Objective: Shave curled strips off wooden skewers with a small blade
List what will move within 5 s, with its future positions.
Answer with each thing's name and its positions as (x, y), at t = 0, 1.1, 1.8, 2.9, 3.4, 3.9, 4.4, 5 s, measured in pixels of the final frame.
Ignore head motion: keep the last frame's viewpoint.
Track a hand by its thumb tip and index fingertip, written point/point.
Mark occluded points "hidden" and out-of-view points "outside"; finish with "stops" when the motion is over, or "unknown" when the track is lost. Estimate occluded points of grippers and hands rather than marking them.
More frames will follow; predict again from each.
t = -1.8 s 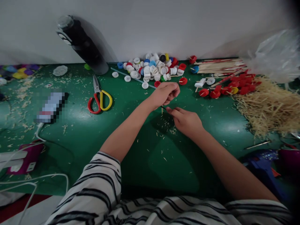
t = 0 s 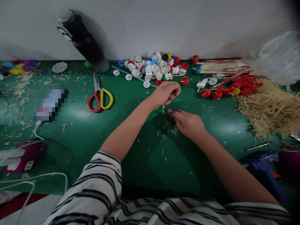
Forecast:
left hand: (179, 86)/(176, 94) (182, 84)/(179, 91) (180, 85)/(179, 94) (183, 89)/(183, 96) (185, 86)/(182, 96) (187, 85)/(181, 96) (186, 83)/(179, 95) (182, 85)/(178, 95)

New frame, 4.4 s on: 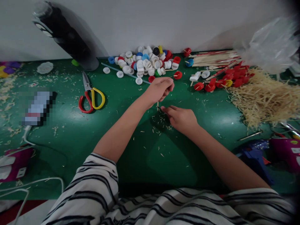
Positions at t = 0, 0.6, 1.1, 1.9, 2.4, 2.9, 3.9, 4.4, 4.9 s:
small black-handled blade: (161, 109) (162, 105) (161, 108) (162, 103) (162, 106) (161, 108) (162, 102) (163, 103) (162, 106)
left hand: (177, 77)/(171, 90) (173, 79)/(170, 90) (172, 79)/(170, 90) (173, 81)/(171, 90) (172, 80)/(169, 90) (171, 81)/(168, 89) (170, 83)/(170, 88) stops
right hand: (169, 114)/(161, 108) (170, 110)/(161, 105) (169, 114)/(162, 108) (172, 109)/(163, 104) (170, 112)/(162, 106) (168, 113)/(162, 109) (169, 110)/(161, 102) (169, 110)/(161, 103) (169, 111)/(162, 106)

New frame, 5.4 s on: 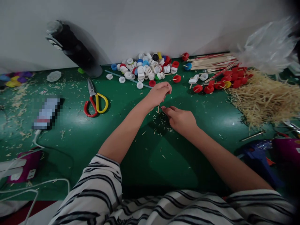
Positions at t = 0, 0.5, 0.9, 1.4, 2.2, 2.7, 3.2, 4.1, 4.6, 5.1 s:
wooden skewer: (159, 108) (158, 108) (158, 105) (157, 105) (158, 107) hidden hidden (164, 112) stops
small black-handled blade: (162, 108) (161, 109) (162, 111) (161, 112) (170, 111) (166, 122) (165, 116) (171, 113) (168, 110) (169, 111)
left hand: (169, 88)/(169, 92) (168, 88)/(168, 92) (166, 87)/(166, 91) (167, 88)/(166, 92) (169, 86)/(167, 91) (184, 82)/(181, 112) (180, 81)/(179, 107) (176, 76)/(170, 97) stops
right hand: (170, 114)/(162, 108) (167, 114)/(160, 108) (168, 116)/(162, 111) (167, 115)/(160, 110) (167, 113)/(170, 110) (165, 134)/(166, 116) (169, 122)/(166, 114) (174, 117)/(167, 114) (174, 122)/(167, 111) (173, 115)/(168, 110)

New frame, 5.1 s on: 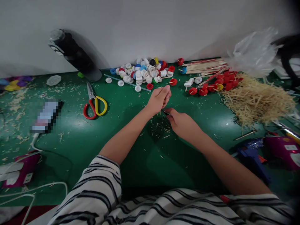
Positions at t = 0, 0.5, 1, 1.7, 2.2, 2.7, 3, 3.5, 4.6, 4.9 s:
small black-handled blade: (166, 113) (165, 112) (163, 107) (162, 107) (163, 109) (163, 111) (163, 113) (162, 113) (166, 118) (169, 119)
left hand: (170, 80)/(167, 98) (171, 90)/(164, 100) (172, 91)/(159, 101) (166, 89)/(155, 100) (170, 91)/(159, 101) (175, 92)/(162, 103) (173, 91)/(161, 102) (167, 90)/(155, 100) (167, 92)/(154, 103) (169, 93)/(156, 104)
right hand: (170, 116)/(165, 112) (167, 111)/(171, 114) (165, 107)/(170, 108) (163, 109)/(168, 111) (164, 109)/(169, 110) (165, 111)/(170, 112) (165, 113)/(169, 114) (164, 114)/(169, 117) (168, 118)/(173, 121) (171, 121)/(171, 120)

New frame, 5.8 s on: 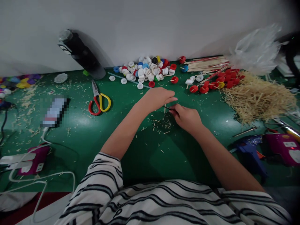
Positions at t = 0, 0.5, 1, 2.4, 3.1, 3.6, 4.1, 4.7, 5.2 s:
wooden skewer: (165, 108) (166, 109) (166, 112) (165, 114) hidden hidden (159, 113) (163, 114) (161, 114)
small black-handled blade: (170, 109) (170, 108) (169, 112) (170, 110) (174, 107) (167, 115) (162, 121) (167, 115) (164, 114)
left hand: (177, 99)/(166, 102) (180, 98)/(170, 104) (179, 99)/(170, 103) (178, 105)/(169, 106) (174, 95)/(164, 102) (166, 96)/(165, 99) (158, 92)/(156, 105) (168, 94)/(164, 101) (166, 92)/(162, 101)
right hand: (172, 111)/(171, 110) (172, 109)/(172, 109) (170, 113)/(170, 113) (171, 113)/(171, 110) (177, 113)/(172, 105) (167, 120)/(162, 113) (164, 123)/(162, 122) (167, 118)/(163, 110) (166, 120)/(163, 109)

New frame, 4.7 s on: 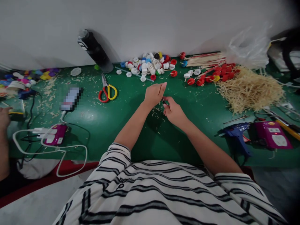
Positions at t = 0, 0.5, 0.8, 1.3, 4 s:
small black-handled blade: (165, 102) (163, 101) (164, 106) (165, 103) (255, 132)
right hand: (165, 104)/(162, 99) (164, 106)/(162, 98) (165, 108)/(163, 103) (166, 106)/(164, 102) (246, 133)/(255, 130)

